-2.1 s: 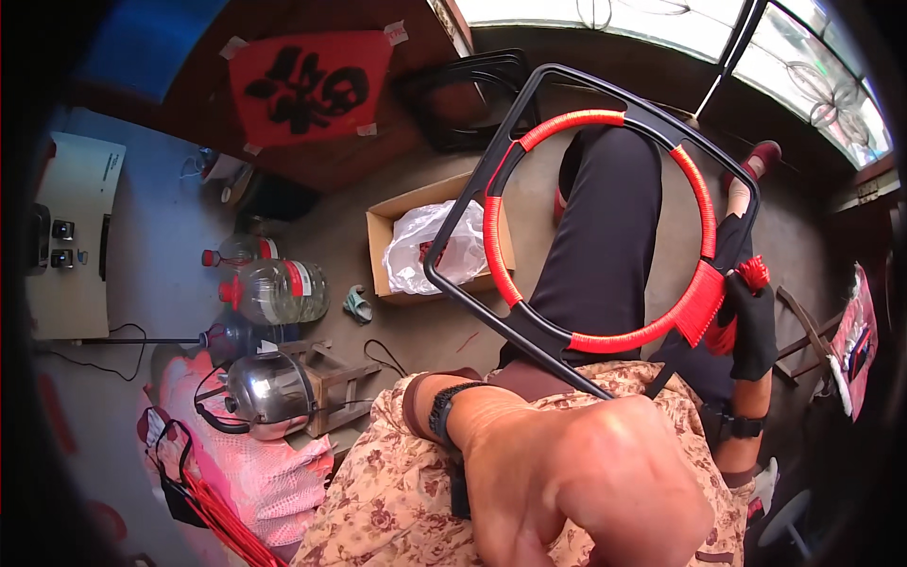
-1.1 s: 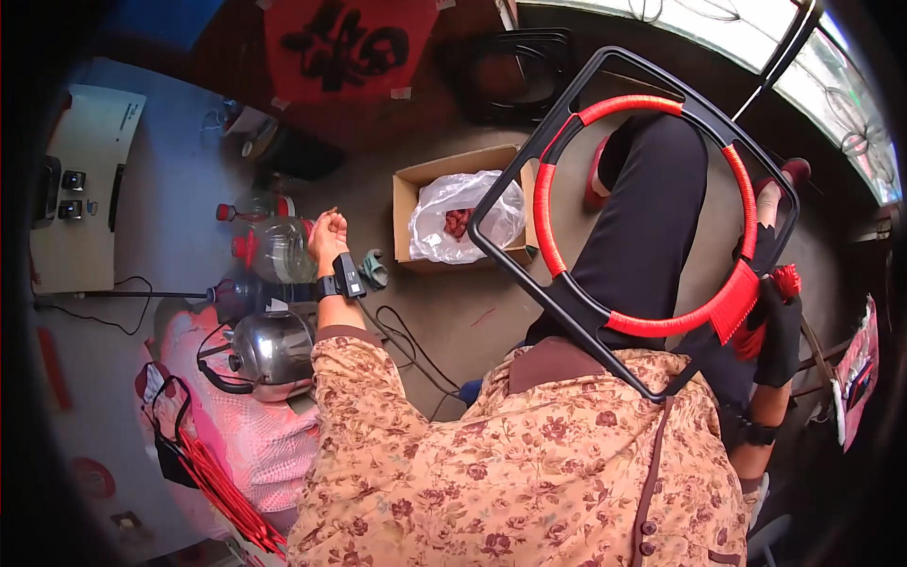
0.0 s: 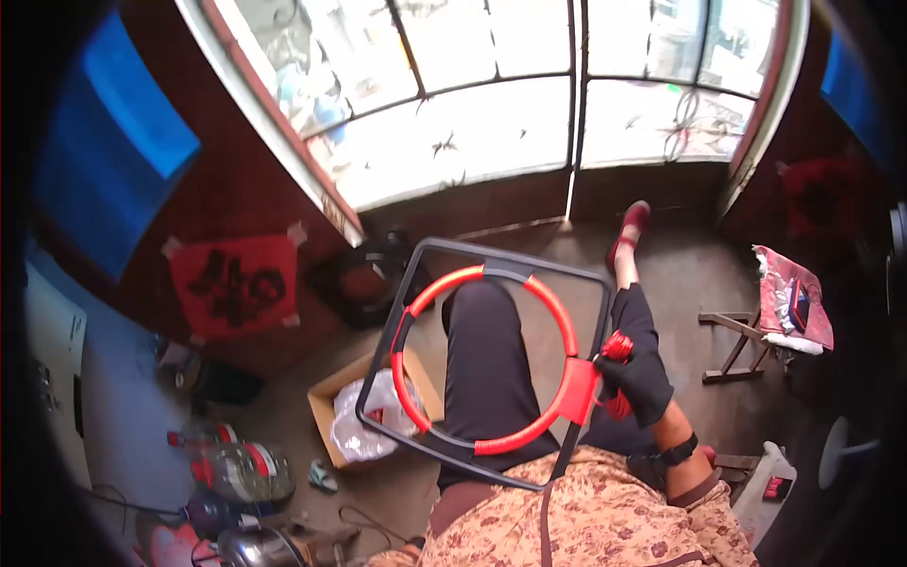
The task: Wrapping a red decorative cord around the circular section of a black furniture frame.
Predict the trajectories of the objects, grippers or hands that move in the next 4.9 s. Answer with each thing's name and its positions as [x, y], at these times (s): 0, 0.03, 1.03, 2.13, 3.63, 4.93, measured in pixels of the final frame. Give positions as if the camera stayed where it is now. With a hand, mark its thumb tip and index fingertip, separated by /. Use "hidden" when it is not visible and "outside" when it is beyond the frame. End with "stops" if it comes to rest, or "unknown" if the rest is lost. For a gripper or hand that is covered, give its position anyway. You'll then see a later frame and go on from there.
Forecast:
bundle of red cord: [616, 366] [617, 369] [613, 371] [729, 359] [655, 371] [768, 393]
left hand: [458, 497]/[455, 497] [458, 495]/[454, 495] [366, 450]/[356, 458] [574, 361]/[584, 354] [564, 362]/[565, 353] [537, 352]/[551, 356]
right hand: [601, 363]/[607, 368] [597, 366]/[604, 371] [592, 368]/[595, 368] [736, 343]/[737, 329] [639, 356]/[624, 347] [788, 365]/[784, 363]

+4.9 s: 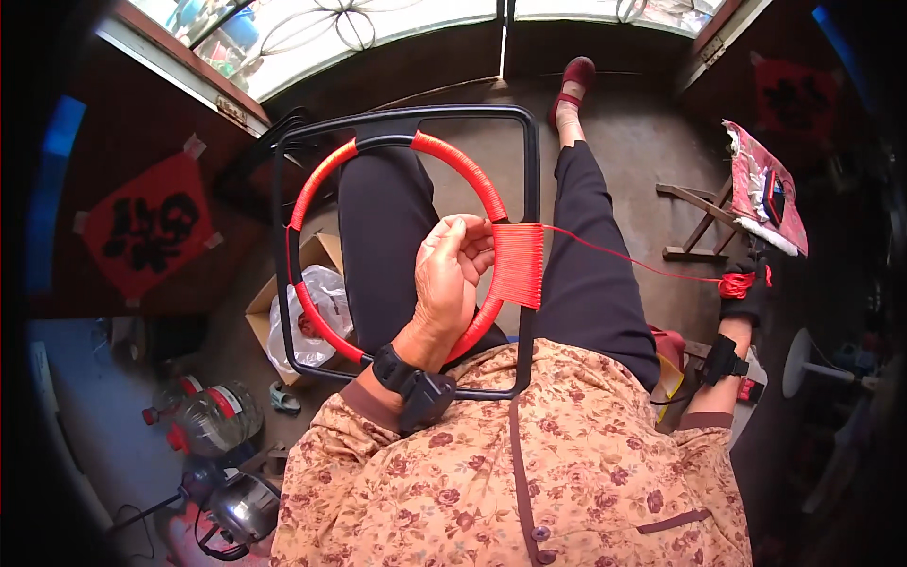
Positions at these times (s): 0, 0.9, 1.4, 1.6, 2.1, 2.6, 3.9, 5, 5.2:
bundle of red cord: [738, 283] [569, 279] [560, 275] [557, 273] [551, 276] [554, 280] [543, 286] [537, 291] [462, 244]
left hand: [457, 219]/[475, 223] [448, 221]/[461, 238] [157, 337]/[169, 312] [300, 358]/[305, 360] [386, 412]/[385, 411] [327, 394]/[330, 396] [485, 225]/[491, 226] [497, 254]/[502, 245] [471, 236]/[465, 216]
right hand: [761, 258]/[756, 255] [536, 280]/[530, 279] [524, 283]/[519, 283] [521, 280]/[519, 280] [518, 284]/[518, 288] [521, 292]/[521, 292] [515, 299]/[508, 287] [509, 280]/[501, 240] [551, 199]/[566, 164]

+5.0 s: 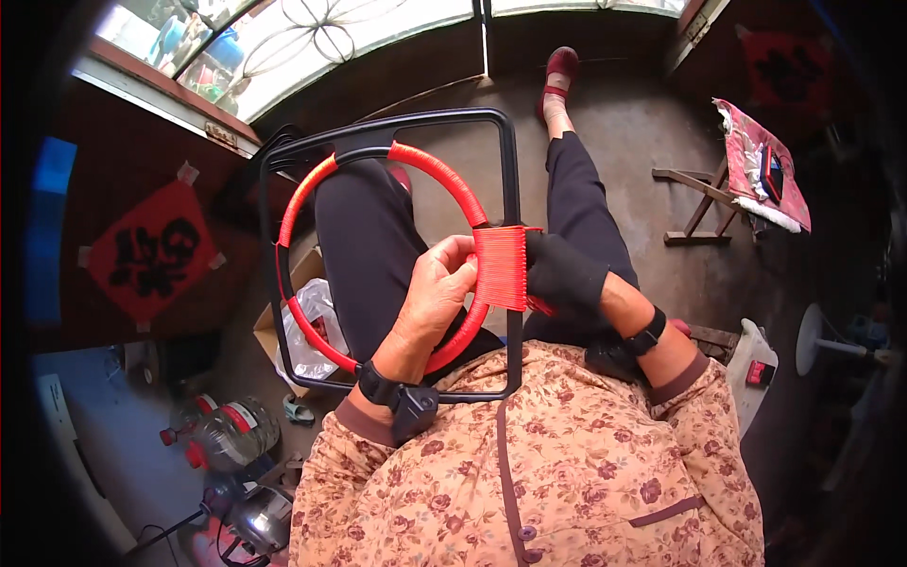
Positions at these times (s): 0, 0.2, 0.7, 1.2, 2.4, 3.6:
bundle of red cord: [530, 291] [447, 251] [571, 228] [652, 239] [602, 225] [536, 190]
left hand: [485, 258]/[491, 247] [456, 242]/[448, 223] [460, 228]/[461, 212] [460, 223]/[466, 223] [463, 225]/[477, 220] [487, 246]/[479, 243]
right hand: [500, 282]/[490, 241] [535, 197]/[549, 159] [590, 225]/[591, 204] [648, 201]/[635, 190] [621, 169]/[615, 180] [505, 169]/[506, 184]

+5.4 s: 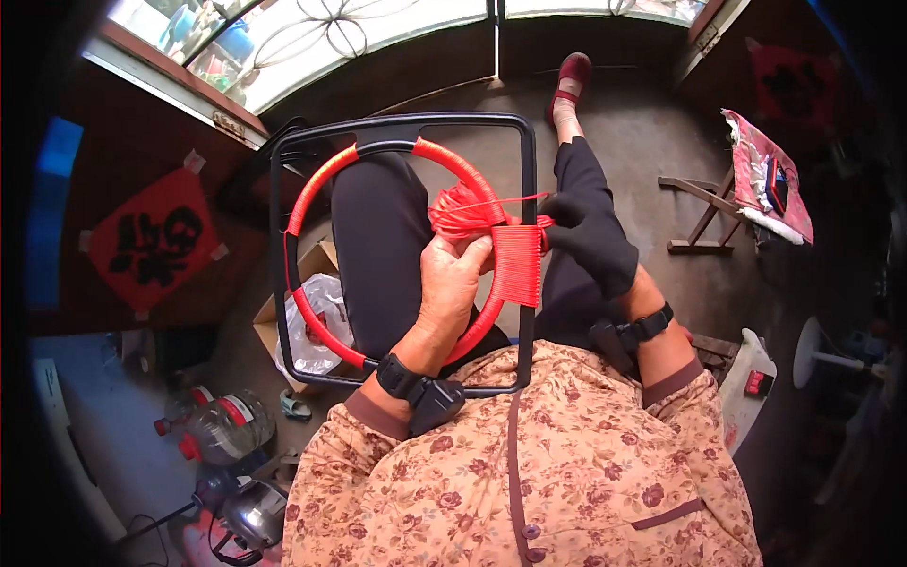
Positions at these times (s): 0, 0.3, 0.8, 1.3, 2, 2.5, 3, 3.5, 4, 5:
black square frame with red-wrapped ring: [397, 255] [393, 255] [394, 256] [392, 256] [392, 257] [361, 254] [346, 271] [376, 256] [390, 252] [389, 248]
bundle of red cord: [475, 215] [678, 208] [573, 276] [628, 263] [621, 246] [595, 319] [620, 289] [722, 268] [560, 296] [623, 233]
left hand: [492, 233]/[495, 215] [489, 227]/[485, 207] [494, 228]/[489, 208] [492, 229]/[491, 221] [510, 236]/[509, 226] [345, 246]/[398, 204] [328, 283]/[390, 252] [486, 243]/[494, 233] [473, 246]/[482, 231] [479, 238]/[474, 223]
right hand: [545, 227]/[532, 217] [711, 195]/[690, 183] [553, 244]/[541, 232] [649, 212]/[637, 204] [657, 174]/[640, 179] [594, 338]/[563, 302] [623, 274]/[593, 267] [747, 252]/[732, 239] [582, 302]/[569, 280] [631, 238]/[629, 221]

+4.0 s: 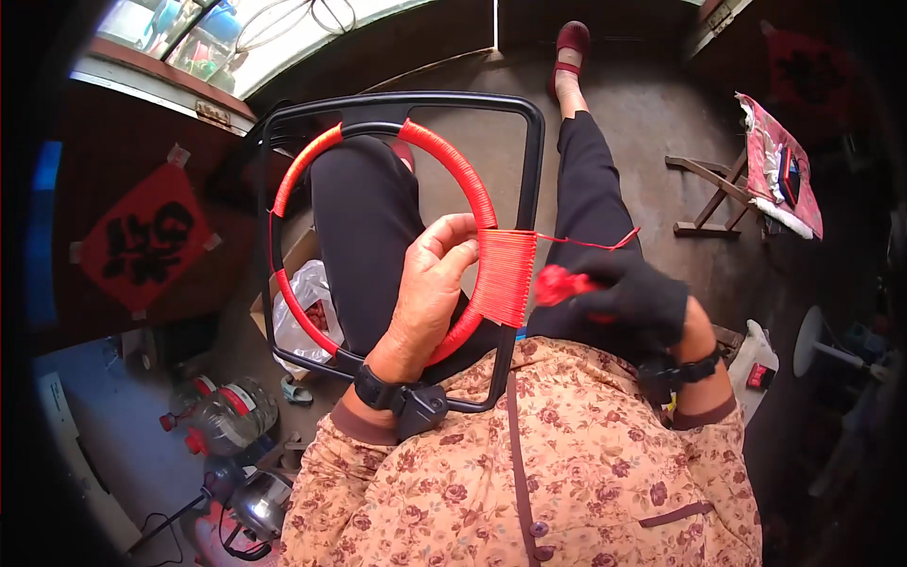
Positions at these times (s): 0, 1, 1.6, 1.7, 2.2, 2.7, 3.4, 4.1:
bundle of red cord: [565, 288] [634, 221] [550, 211] [548, 212] [550, 215] [553, 217] [648, 233] [659, 238]
left hand: [473, 238]/[484, 220] [480, 230]/[475, 213] [485, 239]/[482, 230] [483, 242]/[480, 232] [492, 241]/[485, 237] [485, 230]/[481, 227] [483, 226]/[483, 225] [491, 218]/[519, 222]
right hand: [589, 296]/[575, 271] [642, 228]/[640, 209] [529, 201]/[522, 208] [527, 200]/[524, 206] [527, 203]/[525, 208] [527, 205]/[524, 207] [623, 223]/[627, 224] [684, 193]/[685, 210]

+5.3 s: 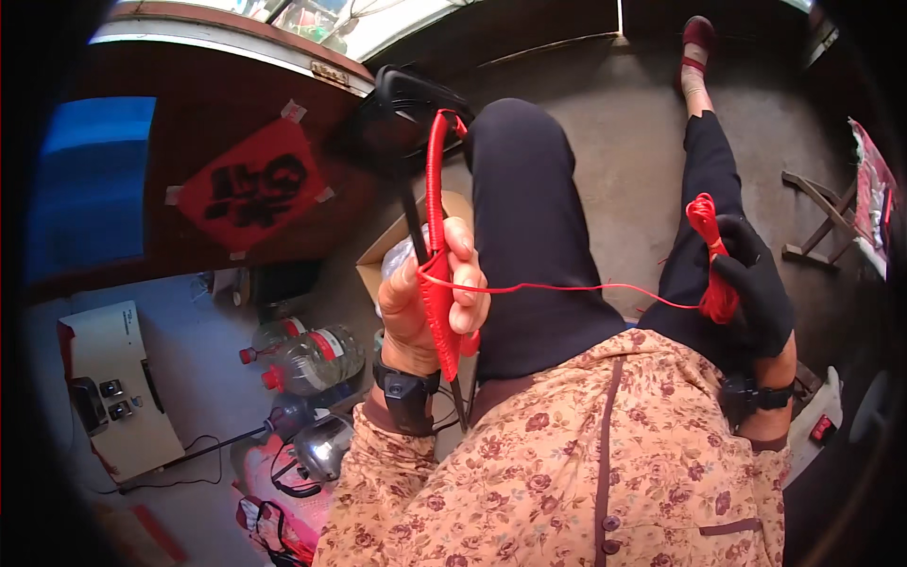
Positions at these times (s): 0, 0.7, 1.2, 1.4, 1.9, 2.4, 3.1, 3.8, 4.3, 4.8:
black square frame with red-wrapped ring: [432, 241] [505, 222] [506, 222] [509, 224] [502, 225] stops
bundle of red cord: [713, 264] [612, 143] [613, 174] [677, 177] [801, 315] [705, 270] [757, 250] [626, 162] [649, 166] [797, 286]
left hand: [396, 260]/[470, 234] [587, 182]/[589, 169] [633, 207]/[641, 198] [641, 222]/[644, 203] [633, 216]/[626, 189] [637, 220]/[634, 201] [637, 210]/[637, 213] [632, 204]/[625, 185] [632, 196]/[621, 169] [648, 213]/[644, 208]
right hand: [715, 257]/[709, 221] [648, 151]/[633, 131] [671, 217]/[670, 199] [712, 190]/[702, 173] [798, 295]/[796, 275] [680, 261]/[672, 255] [768, 200]/[753, 194] [635, 180]/[626, 130] [648, 165]/[650, 122] [813, 251]/[802, 235]

